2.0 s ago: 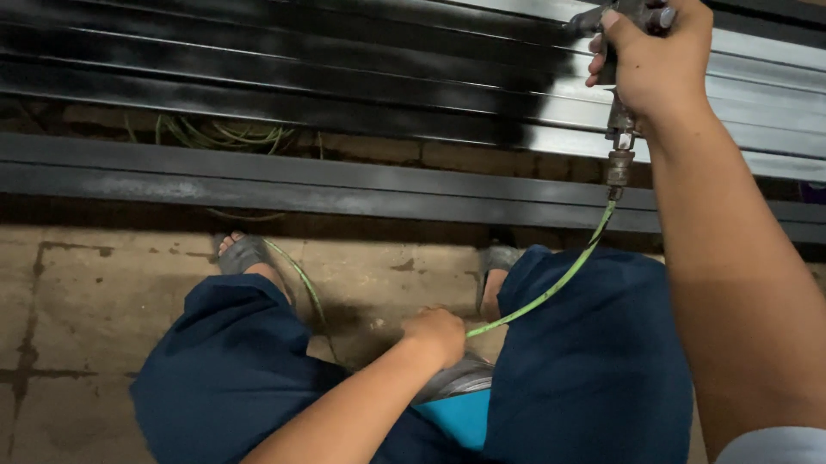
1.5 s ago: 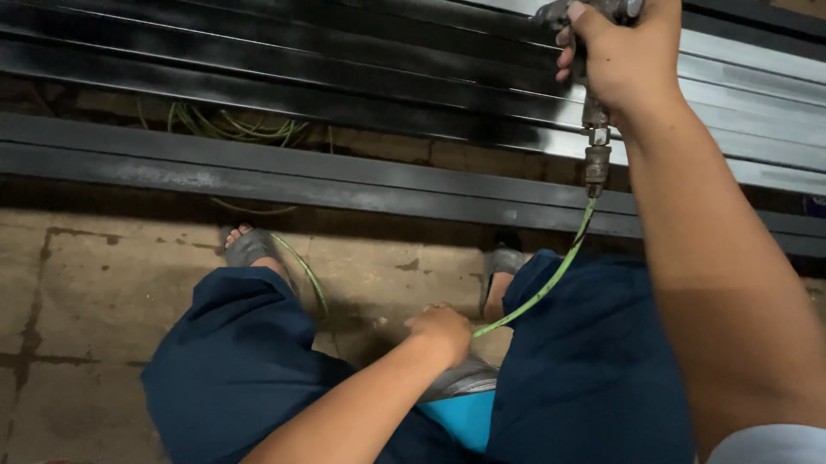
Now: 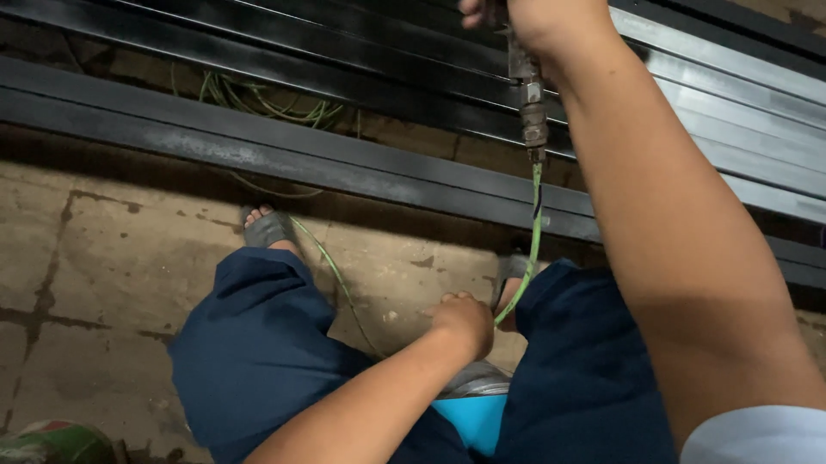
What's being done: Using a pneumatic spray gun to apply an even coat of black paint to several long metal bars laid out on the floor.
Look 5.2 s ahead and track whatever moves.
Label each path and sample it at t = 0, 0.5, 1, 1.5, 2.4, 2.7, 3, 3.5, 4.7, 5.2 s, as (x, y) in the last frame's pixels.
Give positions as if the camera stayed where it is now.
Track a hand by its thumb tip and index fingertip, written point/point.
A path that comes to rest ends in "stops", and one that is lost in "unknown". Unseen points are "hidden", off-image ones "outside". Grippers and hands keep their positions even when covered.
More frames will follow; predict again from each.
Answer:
metal spray gun with paint cup: (519, 32) (540, 43) (598, 63) (666, 69) (745, 77) (728, 74) (710, 66) (672, 56) hidden hidden
green air hose: (520, 290) (524, 290) (542, 298) (569, 306) (592, 310) (589, 312) (582, 312) (572, 307) (527, 272) (520, 272)
left hand: (475, 336)/(467, 319) (480, 352)/(475, 304) (477, 334)/(473, 314) (484, 341)/(479, 332) (492, 343)/(478, 349) (478, 346)/(472, 349) (475, 348)/(475, 343) (520, 338)/(480, 346) (530, 299)/(504, 315) (526, 289)/(503, 310)
right hand: outside/(487, 15) (543, 7)/(512, 11) (592, 8)/(581, 5) (656, 31)/(658, 26) (755, 58)/(755, 48) (730, 54)/(734, 46) (710, 46)/(710, 37) (668, 33)/(663, 34) unknown

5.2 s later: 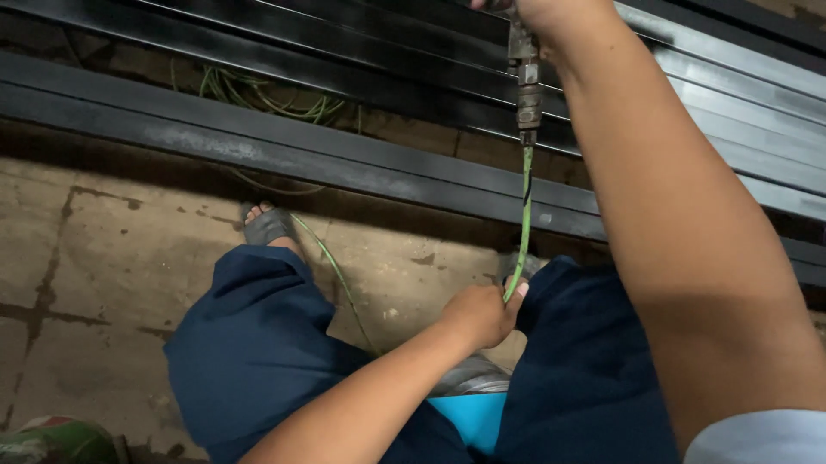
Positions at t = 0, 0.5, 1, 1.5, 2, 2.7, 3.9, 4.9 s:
metal spray gun with paint cup: hidden (545, 39) (602, 43) (678, 11) (743, 33) (772, 33) outside outside
green air hose: (518, 273) (524, 275) (540, 290) (562, 303) (583, 308) (598, 304) (557, 294) (527, 284)
left hand: (522, 290)/(500, 311) (526, 297)/(495, 325) (528, 317)/(495, 331) (520, 338)/(487, 356) (521, 341)/(485, 359) (516, 337)/(488, 352) (513, 343)/(480, 349) (514, 333)/(477, 328)

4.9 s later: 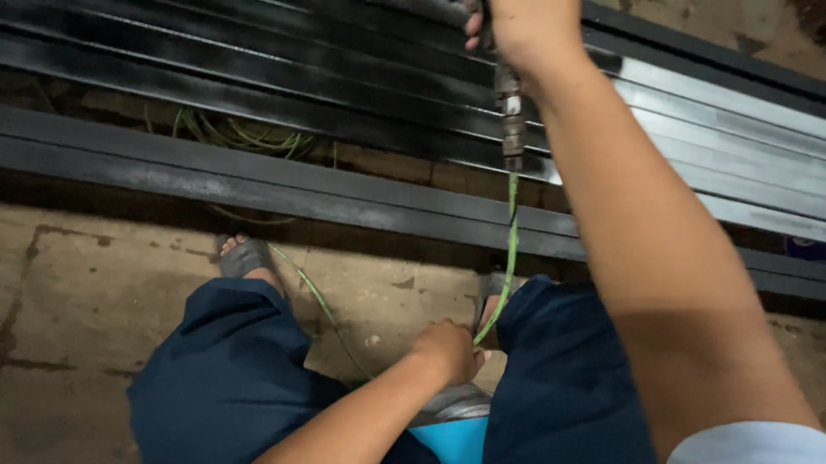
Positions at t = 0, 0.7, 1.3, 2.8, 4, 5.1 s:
metal spray gun with paint cup: (498, 32) (478, 31) (494, 45) (528, 47) (627, 83) (700, 97)
green air hose: (502, 302) (492, 304) (499, 303) (507, 304) (539, 316) (568, 324)
left hand: (494, 352)/(459, 348) (494, 349)/(458, 348) (492, 348)/(464, 337) (482, 348)/(470, 334) (489, 353)/(468, 361) (486, 358)/(464, 375)
right hand: outside outside (500, 11)/(475, 23) (528, 11)/(509, 8) (637, 53)/(620, 42) (724, 66)/(711, 50)

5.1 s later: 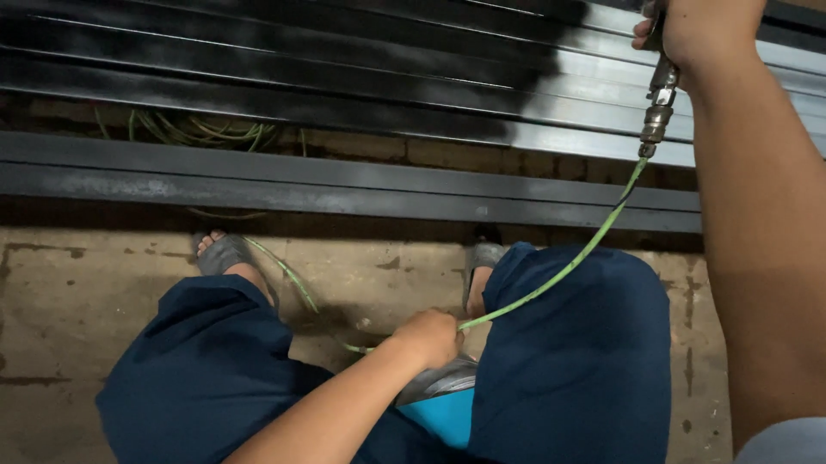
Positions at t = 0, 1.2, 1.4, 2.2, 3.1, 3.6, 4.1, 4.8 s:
metal spray gun with paint cup: (662, 39) (519, 19) (502, 21) (676, 107) (639, 148) (557, 123) (511, 118) (555, 98)
green air hose: (542, 290) (491, 284) (489, 283) (534, 327) (364, 249) (343, 257) (337, 261) (520, 316)
left hand: (467, 332)/(447, 350) (461, 331)/(446, 342) (460, 329)/(445, 340) (512, 361)/(487, 368) (580, 331)/(579, 303) (555, 321)/(524, 331) (539, 311)/(530, 310) (548, 330)/(545, 332)
right hand: (684, 1)/outside outside outside (630, 114)/(655, 72) (604, 162)/(609, 130) (528, 148)/(526, 115) (491, 144)/(483, 114) (526, 110)/(526, 77)

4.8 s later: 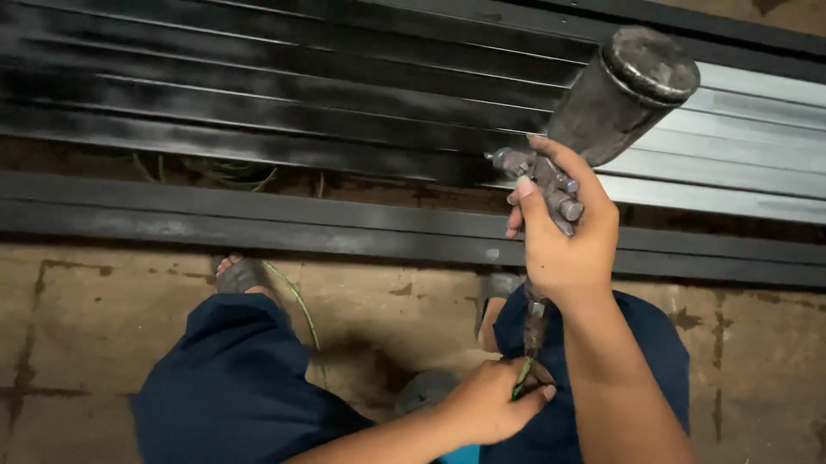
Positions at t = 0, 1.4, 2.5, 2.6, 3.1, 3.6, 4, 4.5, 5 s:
metal spray gun with paint cup: (558, 165) (424, 134) (612, 342) (625, 332) outside outside outside outside outside
green air hose: (520, 380) (457, 367) (272, 459) (269, 458) outside (555, 450) (555, 462) outside outside
left hand: (552, 389)/(550, 388) (486, 356)/(463, 306) (562, 442)/(537, 381) (556, 447)/(546, 422) outside/(492, 454) (375, 361)/(375, 343) (273, 337)/(279, 315) (151, 381)/(144, 360) (223, 363)/(223, 347)
right hand: (527, 176)/(529, 142) (392, 150)/(382, 102) (559, 392)/(529, 368) (567, 376)/(552, 353) outside outside outside outside/(821, 353) (764, 321)/(760, 304)

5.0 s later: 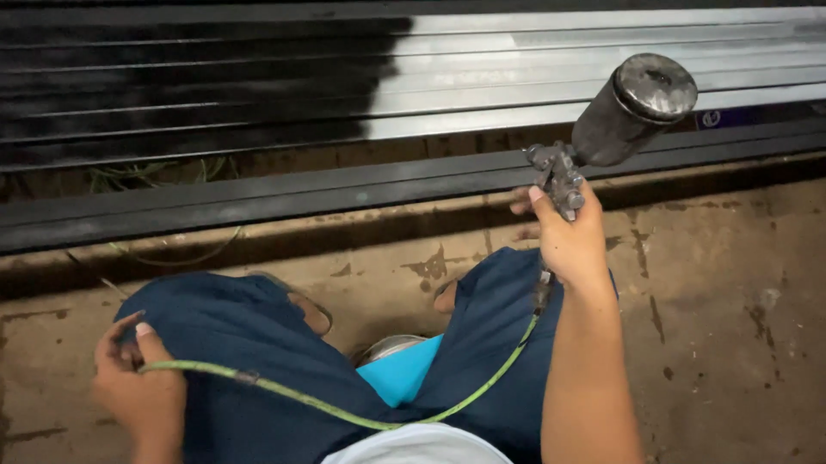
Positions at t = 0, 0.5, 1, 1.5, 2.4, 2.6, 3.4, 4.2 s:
metal spray gun with paint cup: (576, 162) (545, 157) (475, 155) (434, 161) (452, 156) (468, 156) (548, 161) (529, 159)
green air hose: (329, 409) (333, 382) (324, 370) (325, 370) (322, 371) (324, 371) (330, 380) (333, 379)
left hand: (139, 331)/(139, 321) (145, 309)/(150, 309) (150, 312)/(155, 309) stops
right hand: (537, 189)/(539, 180) (510, 176)/(518, 193) (450, 184)/(456, 196) (411, 191)/(404, 192) (427, 184)/(437, 196) (442, 181)/(450, 195) (514, 178)/(526, 194) (498, 175)/(507, 189)

